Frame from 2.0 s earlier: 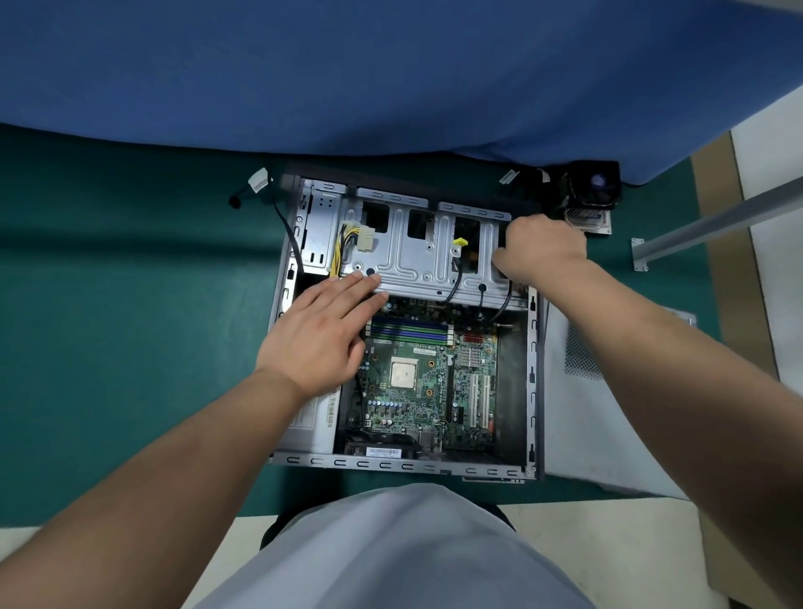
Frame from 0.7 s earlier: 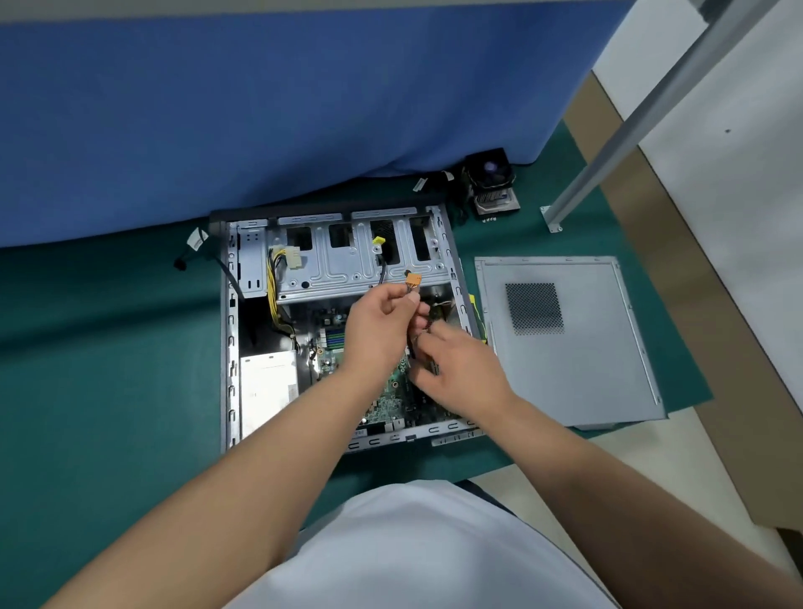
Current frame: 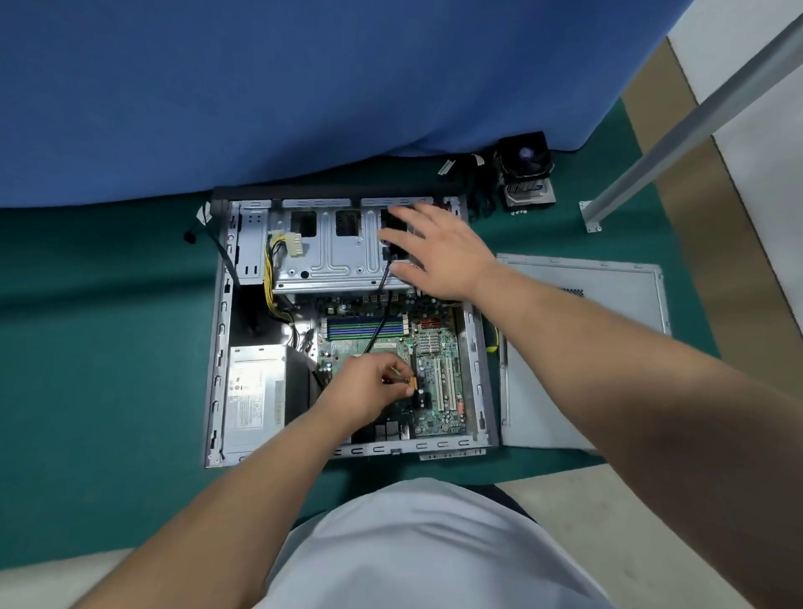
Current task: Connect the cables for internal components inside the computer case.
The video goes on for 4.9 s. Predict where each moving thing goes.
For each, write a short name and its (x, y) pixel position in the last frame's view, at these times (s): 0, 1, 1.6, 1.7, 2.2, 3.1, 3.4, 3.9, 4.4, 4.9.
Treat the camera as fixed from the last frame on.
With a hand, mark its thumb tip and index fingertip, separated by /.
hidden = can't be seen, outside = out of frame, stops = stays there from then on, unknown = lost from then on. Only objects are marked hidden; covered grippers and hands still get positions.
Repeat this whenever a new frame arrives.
black cable with orange connector: (376, 334) (369, 366) stops
left hand: (411, 388)/(409, 378) (447, 408)/(459, 406) (449, 410)/(457, 405) (448, 412)/(458, 405) (449, 408)/(459, 405) (451, 408)/(461, 404) (453, 406)/(459, 404) (460, 408)/(455, 389) (458, 407)/(443, 381) (453, 403)/(456, 401)

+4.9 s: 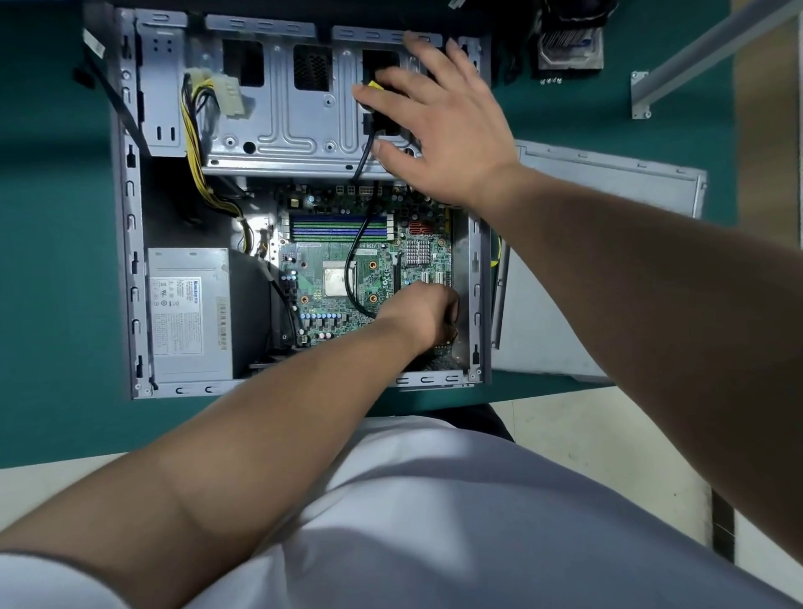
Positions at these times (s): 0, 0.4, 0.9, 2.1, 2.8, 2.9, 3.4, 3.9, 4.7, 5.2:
black cable with orange connector: (346, 276) (347, 276) (348, 277) (347, 276) (346, 275) (345, 275) (344, 276) (342, 278) (353, 303) (373, 289)
left hand: (440, 324)/(444, 324) (438, 326)/(443, 322) (436, 327)/(442, 326) (442, 329)/(446, 327) (445, 328)/(447, 321) (437, 325)/(444, 307) (429, 326)/(425, 318) (435, 325)/(428, 321) (360, 269)/(354, 247) (367, 272)/(375, 249)
right hand: (383, 131)/(371, 81) (382, 132)/(370, 81) (383, 132)/(371, 82) (384, 131)/(371, 83) (383, 131)/(370, 82) (384, 131)/(371, 82) (384, 131)/(371, 82) (383, 132)/(370, 82) (405, 138)/(390, 93) (369, 317)/(379, 308)

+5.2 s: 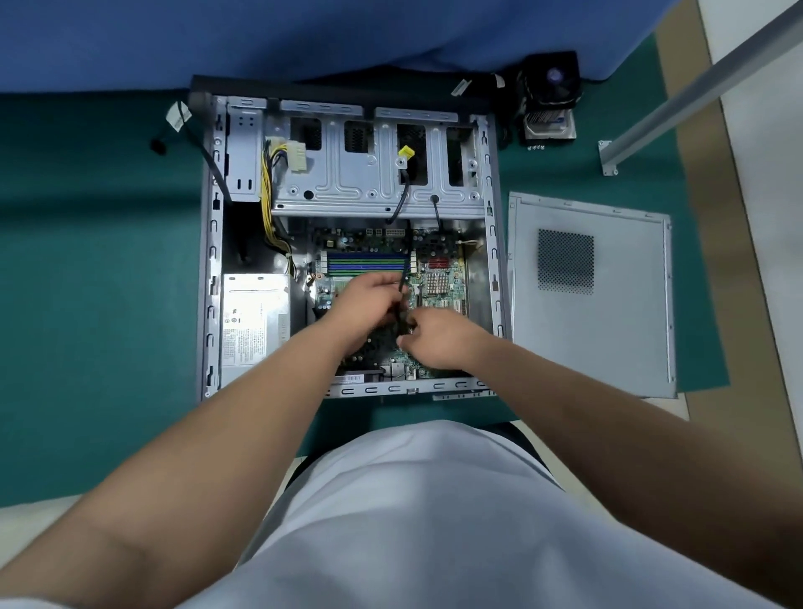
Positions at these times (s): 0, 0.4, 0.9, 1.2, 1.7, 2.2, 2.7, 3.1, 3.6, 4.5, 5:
black cable with orange connector: (401, 314) (421, 300) (421, 306) (421, 308) (420, 307) (421, 304) (423, 308) (423, 308) (424, 307) (424, 335) (411, 241)
left hand: (396, 300)/(401, 281) (398, 274)/(411, 257) (388, 266)/(423, 250) (390, 270)/(424, 257) (390, 264)/(420, 248) (381, 276)/(424, 257) (380, 280)/(428, 266) (382, 281)/(430, 270) (385, 280)/(429, 266) (314, 250)/(326, 203) (308, 249)/(323, 201)
right hand: (401, 338)/(407, 331) (429, 325)/(416, 292) (452, 330)/(436, 289) (446, 328)/(431, 306) (439, 334)/(425, 325) (442, 359)/(427, 312) (446, 357)/(436, 354) (441, 361)/(435, 357) (429, 354)/(428, 356) (413, 294)/(413, 251) (404, 292)/(406, 256)

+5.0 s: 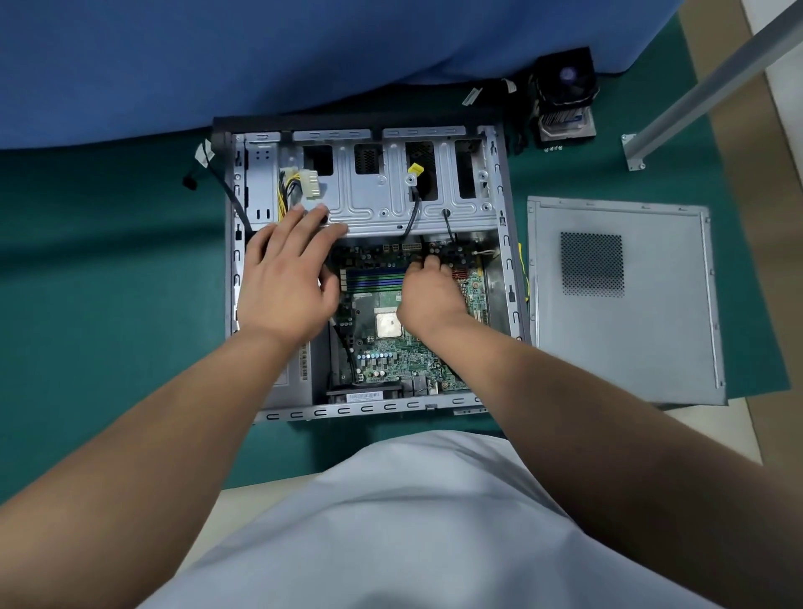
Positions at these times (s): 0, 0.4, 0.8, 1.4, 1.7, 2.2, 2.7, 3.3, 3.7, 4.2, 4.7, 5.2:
black cable with orange connector: (427, 255) (442, 343) (426, 257) (428, 254) (428, 253) (442, 332) stops
black cable with yellow connector: (414, 215) (414, 215) (414, 215) (414, 215) (414, 215) (414, 215) (418, 214) (427, 222) (416, 279) (426, 256) (399, 252) (401, 252)
left hand: (324, 271)/(337, 224) (324, 270)/(337, 224) (324, 272)/(336, 224) (323, 271)/(337, 224) (324, 270)/(336, 224) (324, 270)/(337, 224) (325, 271)/(336, 224) (325, 272)/(338, 226) (330, 271)/(339, 227) (440, 288)/(440, 281) (437, 300)/(432, 295) (448, 304)/(446, 302)
right hand: (422, 305)/(423, 269) (421, 292)/(422, 279) (419, 315)/(422, 266) (407, 306)/(421, 273) (418, 304)/(423, 275) (409, 279)/(406, 273) (430, 166)/(414, 162) (443, 171)/(436, 177) (455, 272)/(452, 263) (450, 293)/(454, 269) (436, 225)/(436, 194) (425, 191)/(417, 158)

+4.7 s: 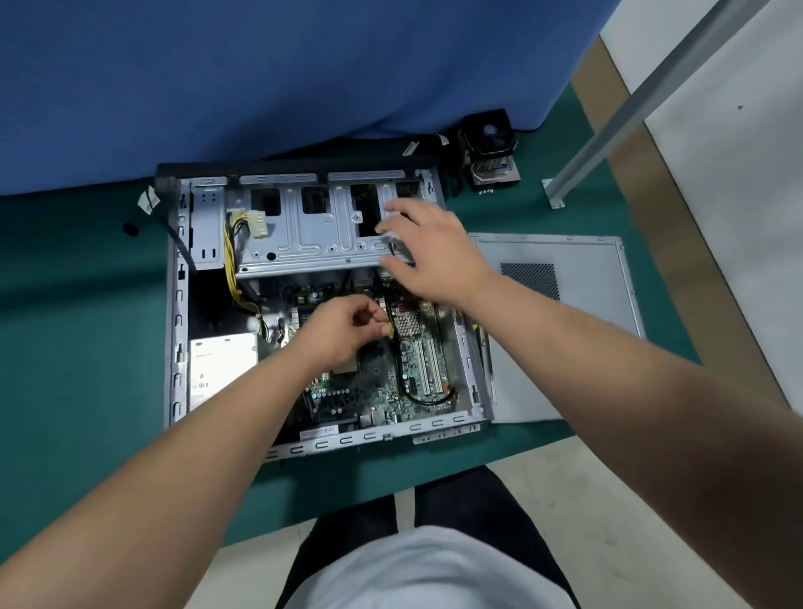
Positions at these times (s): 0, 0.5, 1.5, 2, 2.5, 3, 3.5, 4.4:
black cable with yellow connector: (350, 286) (353, 287) (397, 325) (421, 303) stops
left hand: (389, 329)/(384, 325) (401, 334)/(399, 331) (427, 311)/(429, 316) (426, 299)/(424, 298) (430, 299)/(428, 292) (430, 299)/(428, 294) (430, 301)/(427, 296) (430, 295)/(423, 292)
right hand: (383, 257)/(381, 229) (371, 227)/(361, 198) (369, 227)/(359, 192) stops

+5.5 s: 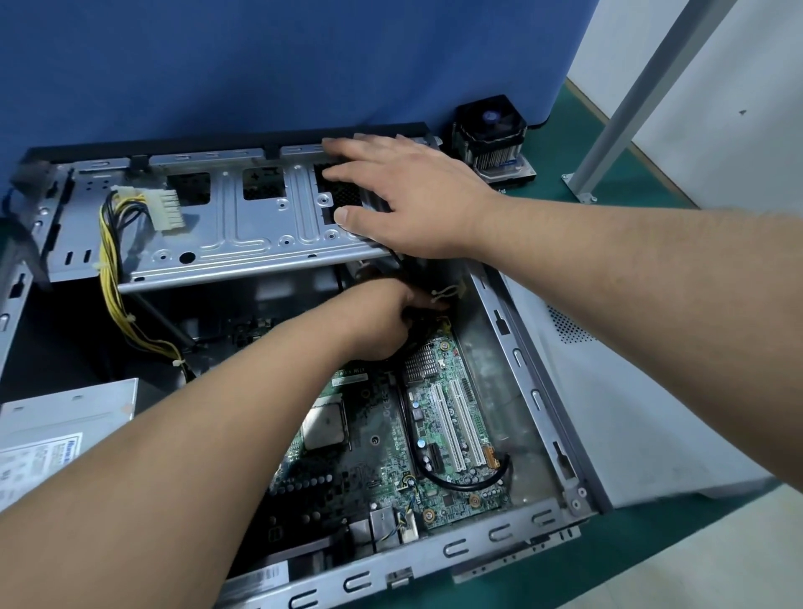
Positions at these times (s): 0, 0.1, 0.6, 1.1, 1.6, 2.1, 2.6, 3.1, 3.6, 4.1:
black cable with yellow connector: (420, 339) (420, 340) (435, 332) (436, 330) (389, 359) stops
thin black cable with small plug: hidden hidden hidden hidden hidden (392, 251) (406, 231) (402, 224) (394, 236) (395, 235)
left hand: (401, 314)/(452, 301) (385, 321)/(456, 307) (411, 322)/(464, 293) (409, 321)/(461, 293) (214, 334)/(238, 267) (189, 323)/(216, 251) (187, 327)/(215, 254) stops
right hand: (340, 208)/(329, 168) (340, 208)/(330, 168) (339, 208)/(329, 167) (342, 208)/(329, 172) (347, 198)/(331, 178) (386, 188)/(389, 193) (401, 221)/(406, 233) (414, 219)/(398, 212) (389, 213)/(402, 220) (389, 206)/(401, 215)

